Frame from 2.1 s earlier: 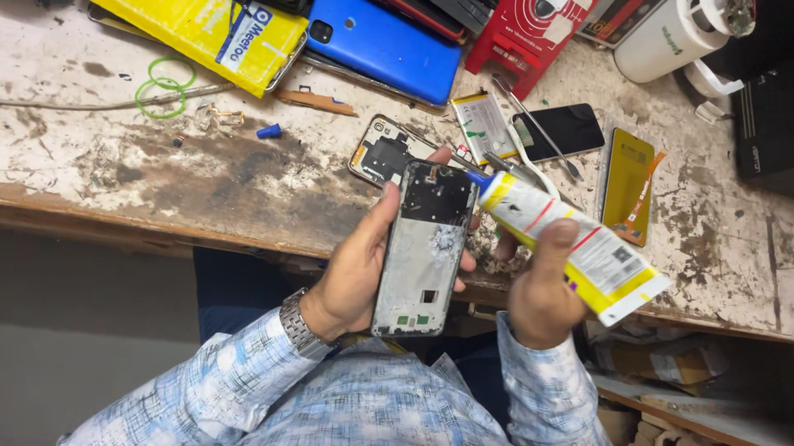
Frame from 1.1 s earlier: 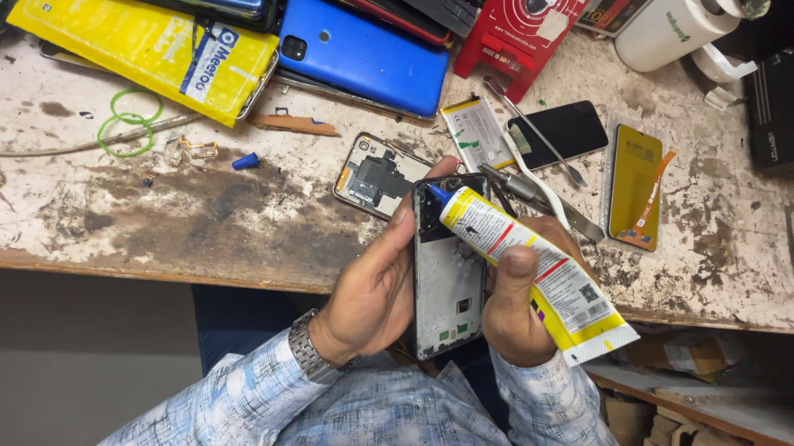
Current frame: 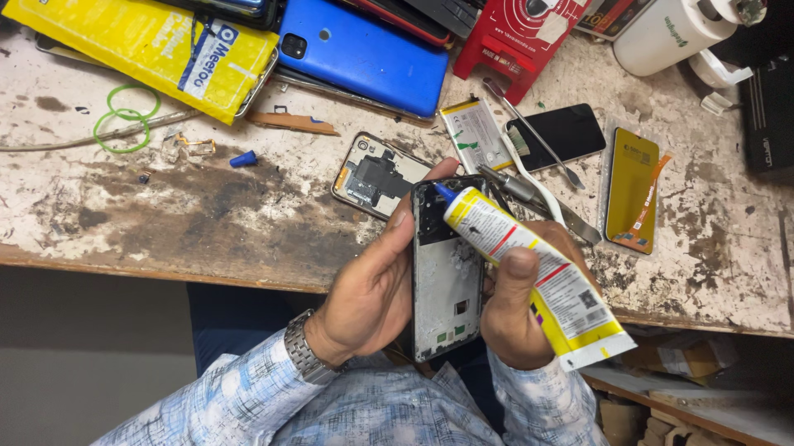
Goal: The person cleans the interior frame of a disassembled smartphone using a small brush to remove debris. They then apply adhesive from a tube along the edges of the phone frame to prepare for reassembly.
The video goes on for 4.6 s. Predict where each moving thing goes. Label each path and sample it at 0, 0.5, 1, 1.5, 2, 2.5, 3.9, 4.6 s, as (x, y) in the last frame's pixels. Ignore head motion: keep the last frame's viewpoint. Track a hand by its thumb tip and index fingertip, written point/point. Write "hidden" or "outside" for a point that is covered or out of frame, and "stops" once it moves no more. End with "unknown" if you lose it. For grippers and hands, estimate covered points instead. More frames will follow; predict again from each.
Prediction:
grey and black smartphone frame: (448, 269) (446, 269) (446, 271) (440, 272) (418, 270) (417, 271) (420, 265) (422, 264)
left hand: (410, 211)/(456, 165) (407, 208)/(454, 161) (407, 209)/(456, 165) (404, 204)/(459, 164) (401, 201)/(466, 196) (402, 202)/(466, 180) (400, 192)/(465, 181) (402, 196)/(463, 173)
right hand: (516, 247)/(497, 239) (517, 249)/(500, 245) (514, 246)/(492, 237) (511, 249)/(495, 245) (533, 240)/(504, 223) (532, 233)/(507, 221) (511, 251)/(493, 244) (508, 263)/(483, 252)

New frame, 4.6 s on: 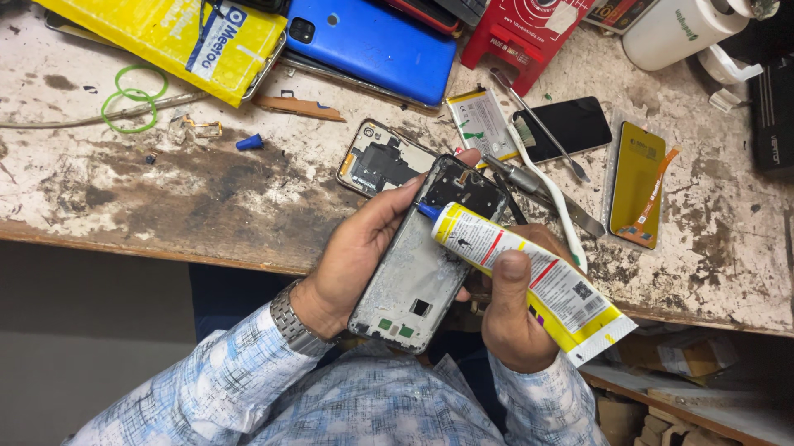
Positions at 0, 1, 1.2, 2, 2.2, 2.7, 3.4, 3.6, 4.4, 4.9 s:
yellow and white glue tube: (531, 275) (512, 293) (508, 294) (502, 303) (501, 303) (494, 308) (493, 314) (486, 317) (488, 311) (482, 320)
left hand: (408, 186)/(468, 164) (406, 185)/(468, 177) (406, 183)/(468, 173) (402, 182)/(457, 177) (404, 181)/(459, 179) (406, 179)/(459, 153) (400, 177)/(458, 169) (403, 177)/(462, 175) (399, 177)/(456, 174) (401, 176)/(456, 155)
right hand: (512, 254)/(487, 244) (487, 270)/(471, 264) (483, 271)/(471, 268) (479, 282)/(469, 271) (478, 281)/(467, 268) (469, 287)/(459, 278) (471, 293)/(459, 288) (463, 296)/(454, 301) (469, 289)/(455, 288) (458, 297)/(452, 303)

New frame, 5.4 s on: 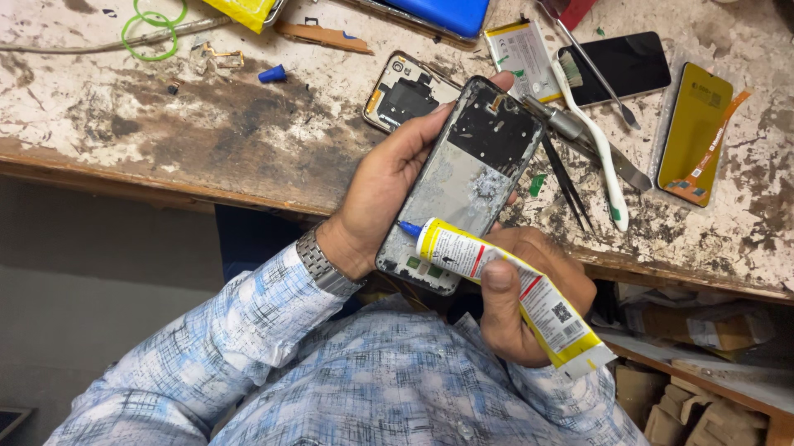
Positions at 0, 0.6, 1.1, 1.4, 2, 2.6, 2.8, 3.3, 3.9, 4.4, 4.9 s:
grey and black smartphone frame: (460, 186) (457, 184) (456, 181) (458, 181) (498, 68) (498, 59) (498, 55) (490, 44) (482, 42) stops
yellow and white glue tube: (516, 284) (510, 283) (501, 294) (502, 295) (598, 283) (577, 280) (577, 283) (578, 284) (578, 283) (587, 284) (586, 283)
left hand: (437, 112)/(500, 113) (432, 113)/(496, 116) (432, 112)/(499, 108) (432, 108)/(501, 110) outside outside outside outside outside outside outside
right hand: (494, 255)/(481, 267) (487, 258)/(475, 266) (475, 263)/(467, 271) (479, 264)/(468, 271) (584, 256)/(550, 237) (558, 247)/(527, 235) (558, 249)/(526, 233) (559, 248)/(529, 233) (568, 247)/(534, 236) (575, 247)/(541, 240) (577, 245)/(545, 239)

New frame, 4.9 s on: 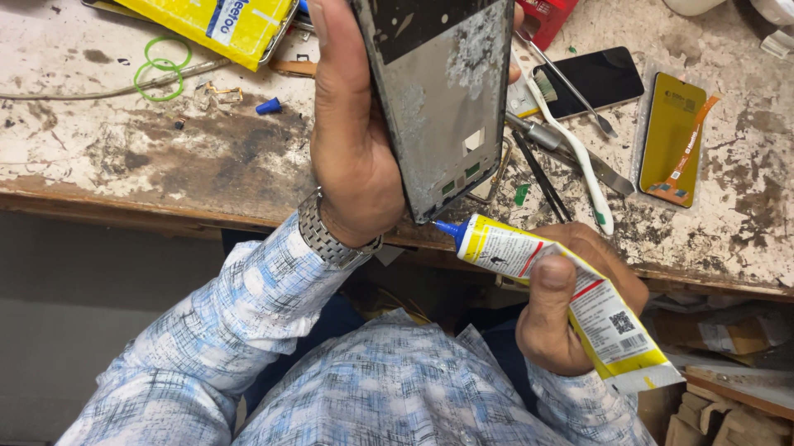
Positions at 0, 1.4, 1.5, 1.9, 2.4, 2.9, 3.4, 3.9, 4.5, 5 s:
yellow and white glue tube: (571, 291) (583, 289) (587, 285) (594, 280) (578, 293) (594, 274) (608, 265) (601, 273) (625, 255) (627, 253)
left hand: (326, 45)/(459, 44) (327, 62)/(465, 55) (324, 62)/(463, 55) (324, 52)/(463, 54) (320, 62)/(461, 49) (310, 56)/(458, 44) (312, 64)/(454, 45) stops
right hand: (554, 254)/(530, 253) (565, 249)/(542, 251) (571, 249)/(545, 251) (578, 242)/(553, 243) (562, 252)/(542, 249) (577, 235)/(553, 243) (591, 226)/(570, 234) (586, 231)/(566, 234) (616, 208)/(588, 247) (616, 210)/(589, 239)

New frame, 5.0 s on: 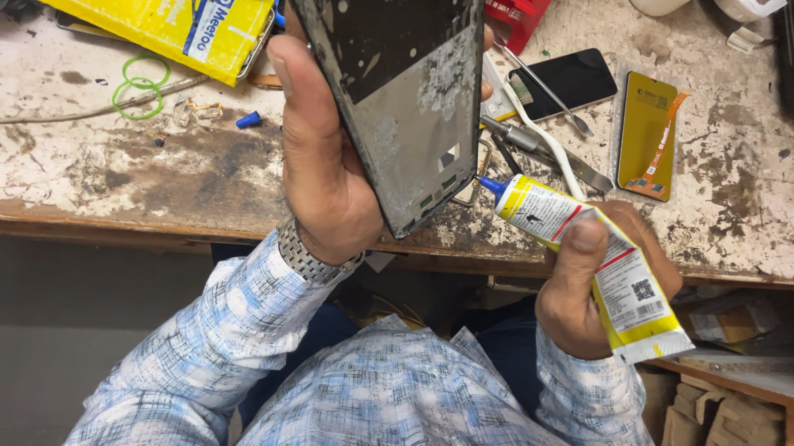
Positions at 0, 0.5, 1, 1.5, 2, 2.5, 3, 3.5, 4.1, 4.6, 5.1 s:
grey and black smartphone frame: (408, 93) (406, 93) (396, 90) (388, 139) (438, 234) (442, 236) (446, 241) (446, 241) (448, 241) (452, 238) (457, 231)
yellow and white glue tube: (599, 255) (598, 258) (594, 255) (633, 219) (593, 221) (573, 212) (556, 215) (558, 213) (566, 215) stops
left hand: (274, 85)/(425, 62) (269, 82)/(425, 61) (268, 71)/(419, 47) (305, 71)/(380, 32) (384, 153)/(459, 139) (392, 155)/(469, 147) (400, 166)/(470, 156) (399, 165)/(468, 156) (404, 170)/(462, 150) (411, 179)/(457, 144) (424, 182)/(464, 144)
right hand: (587, 214)/(564, 242) (588, 214)/(561, 243) (586, 219)/(573, 228) (622, 206)/(582, 184) (561, 205)/(568, 184) (543, 198)/(562, 175) (531, 203)/(549, 179) (532, 200)/(547, 179) (537, 201)/(554, 178) stops

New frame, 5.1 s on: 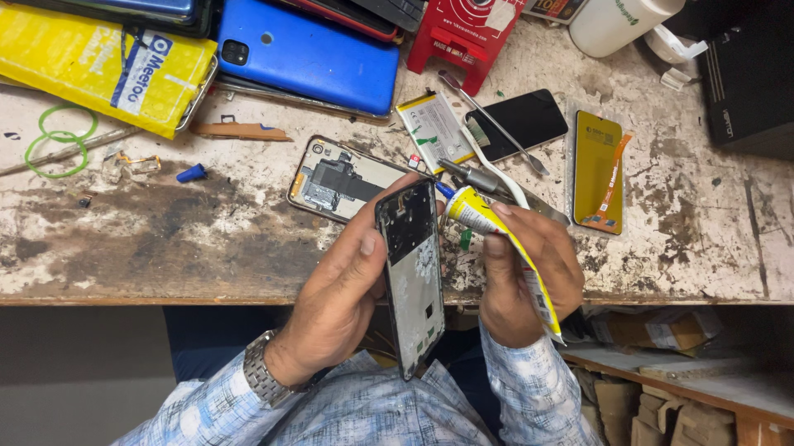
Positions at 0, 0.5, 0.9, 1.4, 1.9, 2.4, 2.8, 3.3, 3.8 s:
grey and black smartphone frame: (411, 275) (409, 273) (408, 270) (408, 265) (408, 264) (406, 261) (405, 261) (403, 258) (401, 255)
yellow and white glue tube: (516, 250) (516, 249) (514, 252) (514, 254) (511, 257) (508, 258) (506, 260) stops
left hand: (375, 228)/(415, 182) (372, 227)/(413, 179) (372, 230)/(408, 178) (382, 234)/(402, 172) (379, 236)/(399, 170) (374, 233)/(395, 168) (371, 230)/(391, 167) (373, 226)/(390, 165) (366, 223)/(385, 162)
right hand: (490, 234)/(503, 211) (489, 232)/(501, 211) (488, 233)/(498, 214) (487, 236)/(498, 216) (484, 238)/(494, 219) (483, 239)/(492, 220) (481, 240)/(490, 224) stops

